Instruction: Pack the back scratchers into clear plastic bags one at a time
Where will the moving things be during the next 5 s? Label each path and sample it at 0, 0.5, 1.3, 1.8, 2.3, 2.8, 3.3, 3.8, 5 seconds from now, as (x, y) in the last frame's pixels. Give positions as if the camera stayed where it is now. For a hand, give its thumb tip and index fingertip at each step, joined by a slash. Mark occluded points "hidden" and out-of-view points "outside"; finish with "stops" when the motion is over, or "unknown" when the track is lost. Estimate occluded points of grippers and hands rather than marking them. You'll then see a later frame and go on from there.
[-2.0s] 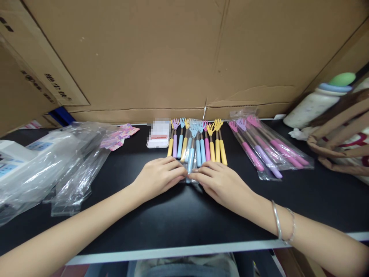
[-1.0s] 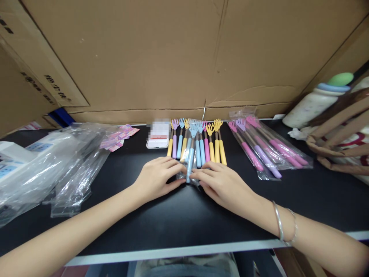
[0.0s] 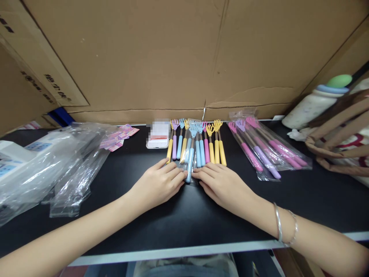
left hand: (184, 179)/(185, 176) (184, 182)/(182, 179) (182, 183)/(182, 180) (183, 182)/(180, 181) (181, 176)/(181, 176) (183, 180)/(189, 178) (186, 181)/(189, 175) (185, 177)/(183, 176) (185, 178)/(176, 171)
right hand: (201, 180)/(193, 177) (201, 182)/(193, 179) (199, 185)/(194, 183) (200, 182)/(194, 183) (200, 182)/(195, 182) (200, 183)/(195, 183) (202, 175)/(195, 173) (195, 174)/(191, 173) (189, 166)/(188, 169)

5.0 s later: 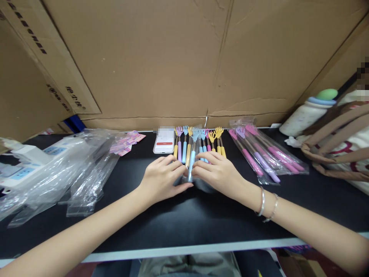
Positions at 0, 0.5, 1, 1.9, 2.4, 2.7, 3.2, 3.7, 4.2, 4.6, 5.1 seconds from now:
blue back scratcher in clear bag: (193, 154) (187, 146) (185, 152) (185, 151) (184, 139) (185, 136) (197, 134) (209, 135) (200, 140) (197, 140) (191, 141)
left hand: (191, 181)/(183, 175) (182, 175)/(177, 178) (186, 169)/(182, 176) (190, 166)/(186, 178) (187, 169)/(188, 169) (188, 172)/(187, 175) (186, 172)/(180, 172) (187, 172)/(182, 172) (186, 172)/(180, 174) (187, 175)/(179, 176) (186, 173)/(179, 157)
right hand: (195, 170)/(194, 173) (178, 168)/(180, 167) (190, 166)/(193, 171) (186, 169)/(190, 176) (185, 172)/(186, 173) (185, 170)/(190, 169) (187, 170)/(187, 165) (186, 170)/(186, 165) (186, 168)/(185, 165) (187, 172)/(187, 167) (187, 169)/(190, 152)

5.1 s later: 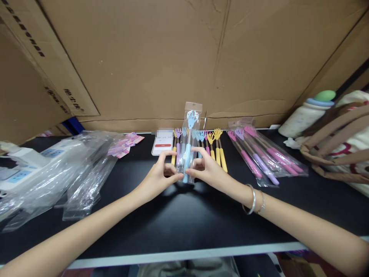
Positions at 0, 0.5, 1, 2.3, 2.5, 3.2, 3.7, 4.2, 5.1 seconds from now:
blue back scratcher in clear bag: (189, 143) (187, 160) (189, 161) (191, 164) (191, 163) (191, 163) (191, 162) (192, 162) (185, 158)
left hand: (184, 175)/(176, 159) (189, 185)/(184, 175) (189, 190)/(188, 184) (183, 185)/(181, 186) (183, 185)/(182, 186) (182, 186)/(182, 186) (183, 183)/(182, 182) (185, 180)/(189, 174) (191, 187)/(199, 181)
right hand: (185, 171)/(188, 154) (191, 179)/(194, 170) (194, 180)/(194, 179) (197, 182)/(202, 184) (197, 185)/(201, 188) (195, 184)/(199, 186) (198, 181)/(199, 184) (199, 181)/(193, 175) (201, 181)/(203, 170)

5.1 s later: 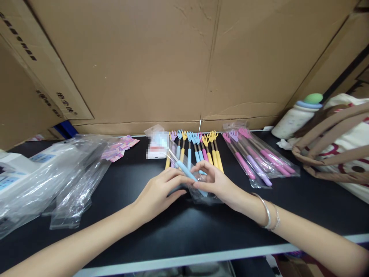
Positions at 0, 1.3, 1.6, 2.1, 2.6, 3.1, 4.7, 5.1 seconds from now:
blue back scratcher in clear bag: (176, 161) (258, 146) (258, 148) (257, 149) stops
empty clear plastic bag: hidden hidden hidden hidden hidden hidden (90, 155) (121, 146)
left hand: (184, 190)/(192, 183) (178, 191)/(187, 194) (178, 190)/(186, 194) (178, 190)/(187, 194) (180, 190)/(185, 194) (180, 190)/(187, 194) (105, 142)/(97, 145) (129, 136)/(130, 133)
right hand: (193, 184)/(196, 172) (268, 153)/(272, 148) (271, 156)/(270, 148) (269, 156)/(267, 154) (194, 190)/(194, 194) (196, 189)/(195, 194) (197, 191)/(197, 195) (201, 184)/(195, 188)

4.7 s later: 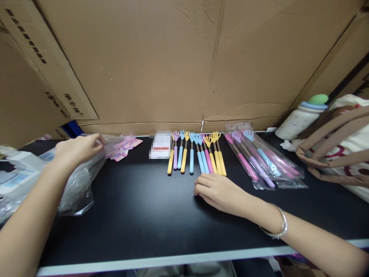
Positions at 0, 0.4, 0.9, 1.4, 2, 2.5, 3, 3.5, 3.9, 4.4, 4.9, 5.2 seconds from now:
empty clear plastic bag: (95, 154) (126, 146) (160, 179) (172, 187) (170, 183) (170, 181) (170, 182) (172, 183) (174, 185) (174, 190) (176, 195) (176, 196)
left hand: (110, 142)/(102, 145) (133, 136)/(134, 133) (174, 191)/(178, 195) (174, 183)/(179, 184) (167, 171)/(170, 173) (167, 170)/(170, 168) (168, 171)/(171, 167) (170, 170)/(176, 160) (175, 178)/(180, 168) (177, 183)/(183, 173) (179, 190)/(185, 184) (178, 190)/(185, 187)
right hand: (200, 191)/(199, 195) (203, 184)/(198, 188) (204, 184)/(194, 182) (211, 177)/(203, 176) (209, 181)/(205, 173) (212, 167)/(211, 159) (212, 163)/(214, 156) (222, 151)/(216, 147) (209, 166)/(203, 160) (209, 168)/(203, 162) (207, 167)/(200, 164) (209, 164)/(202, 168)

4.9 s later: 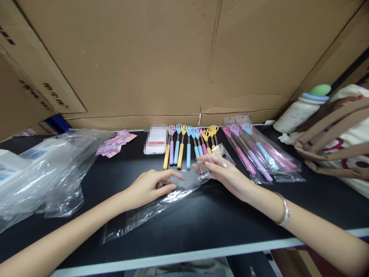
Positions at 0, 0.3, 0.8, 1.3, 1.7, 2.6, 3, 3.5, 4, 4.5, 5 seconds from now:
empty clear plastic bag: (172, 192) (172, 194) (171, 195) (175, 192) (178, 186) (177, 183) (177, 183) (192, 166) (205, 143) (170, 120) (176, 161)
left hand: (175, 186)/(182, 180) (175, 186)/(181, 183) (176, 190)/(182, 188) (177, 185)/(183, 183) (177, 184)/(181, 182) (176, 182)/(179, 179) (174, 181)/(178, 177) (171, 181)/(176, 175) (164, 161)/(164, 161) (139, 140)/(135, 142) (172, 177)/(173, 177)
right hand: (205, 163)/(197, 159) (206, 160)/(199, 164) (200, 168)/(201, 169) (206, 160)/(204, 160) (213, 151)/(208, 150) (209, 151)/(208, 155) (218, 144)/(214, 150) (236, 130)/(231, 136) (249, 122)/(245, 126) (233, 134)/(233, 132) (212, 160)/(211, 159)

